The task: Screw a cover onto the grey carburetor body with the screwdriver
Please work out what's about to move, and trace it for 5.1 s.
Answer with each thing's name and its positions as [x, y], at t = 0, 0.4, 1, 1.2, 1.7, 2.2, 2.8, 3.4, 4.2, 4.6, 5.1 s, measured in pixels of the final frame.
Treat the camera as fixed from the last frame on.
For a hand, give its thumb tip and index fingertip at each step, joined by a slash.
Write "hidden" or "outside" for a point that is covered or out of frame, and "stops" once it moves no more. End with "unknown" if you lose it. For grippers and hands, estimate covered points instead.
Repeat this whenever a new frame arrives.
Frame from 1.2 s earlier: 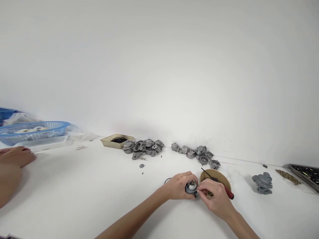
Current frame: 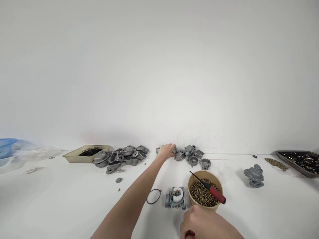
grey carburetor body: [176, 198] [176, 198] [176, 198] [176, 198] [176, 198] [176, 198] [176, 198] [176, 198] [173, 202] stops
grey metal carburetor cover: [173, 151] [170, 145] [163, 187] [157, 219] [154, 231] [163, 205] [169, 193] [169, 194] [168, 196] [165, 200] [166, 198]
small metal drain screw: [181, 226] [181, 229] [181, 234] [181, 234] [181, 234] [181, 234] [181, 234] [181, 234] [181, 234] [181, 234] [182, 231]
left hand: [176, 152]/[175, 148] [174, 146]/[172, 142] [168, 172]/[176, 166] [178, 196]/[186, 185] [182, 194]/[174, 216] [175, 215]/[188, 192] [175, 186]/[181, 174] [173, 185]/[179, 174] [173, 189]/[179, 177] [176, 216]/[184, 185] [182, 217]/[184, 177]
right hand: [190, 236]/outside [190, 233]/outside [183, 217]/[175, 210] [178, 222]/[170, 204] [186, 229]/[166, 212] [193, 200]/[182, 188] [191, 194]/[183, 184] [183, 201]/[179, 189] [184, 201]/[178, 193] [189, 193]/[184, 189] [186, 231]/outside

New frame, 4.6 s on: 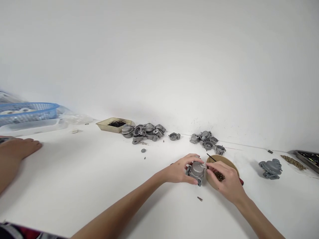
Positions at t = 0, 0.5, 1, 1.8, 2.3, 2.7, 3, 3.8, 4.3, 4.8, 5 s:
small metal drain screw: [200, 199] [199, 197] [202, 181] [205, 171] [204, 171] [204, 171] [204, 173] hidden hidden hidden hidden
left hand: [199, 185]/[204, 163] [205, 187]/[203, 157] [200, 184]/[205, 161] [202, 180]/[204, 161] [203, 181]/[205, 162] [203, 181]/[204, 158] [202, 182]/[203, 156] [200, 183]/[200, 158] [197, 185]/[201, 164] stops
right hand: [210, 170]/[205, 166] [202, 199]/[206, 205] [207, 179]/[202, 184] [211, 172]/[207, 176] [208, 172]/[205, 174] [208, 174]/[203, 178] [207, 174]/[204, 177] [224, 158]/[222, 158] [232, 165]/[222, 167] [225, 163]/[220, 170] [225, 173]/[221, 177]

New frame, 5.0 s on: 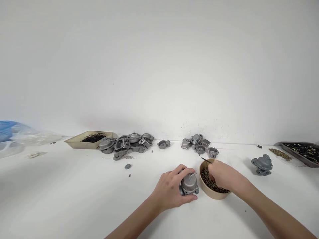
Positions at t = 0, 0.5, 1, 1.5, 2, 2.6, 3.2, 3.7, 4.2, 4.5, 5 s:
red-handled screwdriver: [221, 169] [221, 169] [221, 169] [221, 169] [221, 169] [221, 169] [221, 169] [221, 180] [221, 155] [226, 156] [205, 157]
left hand: [194, 197]/[194, 173] [196, 200]/[194, 172] [195, 202]/[194, 172] [195, 203]/[195, 172] [195, 205]/[196, 173] [191, 195]/[195, 178] [192, 196]/[196, 178] [180, 187]/[194, 180] [195, 202]/[196, 185] [198, 210]/[196, 189] [197, 207]/[194, 190]

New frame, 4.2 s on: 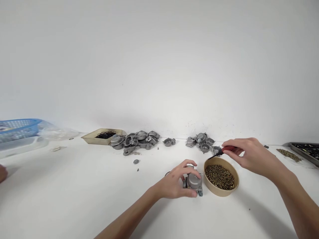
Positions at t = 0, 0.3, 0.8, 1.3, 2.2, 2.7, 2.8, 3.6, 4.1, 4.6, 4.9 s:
red-handled screwdriver: [223, 151] [228, 150] [209, 155] [211, 153] [209, 153] [206, 154] [207, 154] [207, 155] [207, 155] [206, 157] [209, 157]
left hand: [198, 195]/[200, 180] [201, 203]/[200, 184] [200, 200]/[198, 185] stops
right hand: [226, 150]/[224, 154] [227, 142]/[227, 150] [209, 147]/[213, 155] [212, 146]/[217, 154] [210, 150]/[202, 152] [206, 153]/[193, 144] [207, 153]/[194, 145] [208, 153]/[197, 146] [205, 154]/[197, 146] [207, 152]/[197, 148] [209, 152]/[199, 148]

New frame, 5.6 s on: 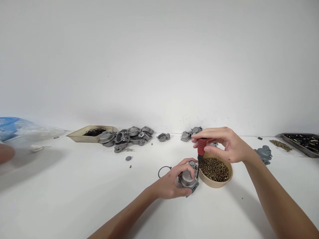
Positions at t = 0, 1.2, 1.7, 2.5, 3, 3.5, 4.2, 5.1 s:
red-handled screwdriver: [201, 154] [201, 154] [201, 157] [200, 154] [199, 155] [199, 157] [197, 154] [203, 145]
left hand: [191, 194]/[192, 180] [191, 195]/[192, 180] [192, 195]/[192, 177] [192, 193]/[195, 175] [195, 195]/[195, 175] [195, 196]/[195, 175] [196, 198]/[194, 177] [197, 194]/[195, 170]
right hand: [203, 147]/[190, 140] [199, 151]/[189, 141] [202, 150]/[189, 141] [199, 152]/[191, 146] [200, 150]/[190, 145] [199, 156]/[193, 145] [194, 148]/[189, 140] [204, 136]/[200, 132]

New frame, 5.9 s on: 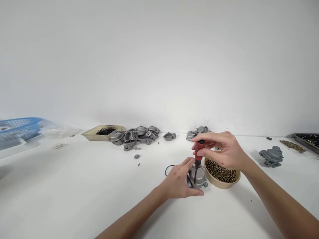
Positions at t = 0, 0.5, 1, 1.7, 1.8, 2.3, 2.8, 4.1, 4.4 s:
red-handled screwdriver: [198, 159] [197, 161] [197, 162] [194, 159] [194, 159] [195, 163] [198, 161] [229, 162] [231, 162]
left hand: [204, 195]/[199, 165] [202, 193]/[201, 164] [203, 193]/[201, 163] [202, 191]/[201, 165] [201, 190]/[201, 164] [201, 189]/[202, 164] [202, 189]/[200, 167] [201, 186]/[202, 162] [203, 187]/[204, 165]
right hand: [197, 152]/[190, 145] [197, 154]/[190, 147] [198, 154]/[190, 146] [192, 154]/[182, 142] [192, 155]/[182, 142] [197, 160]/[183, 150] [194, 163]/[185, 149] [230, 157]/[229, 161] [229, 158]/[229, 159]

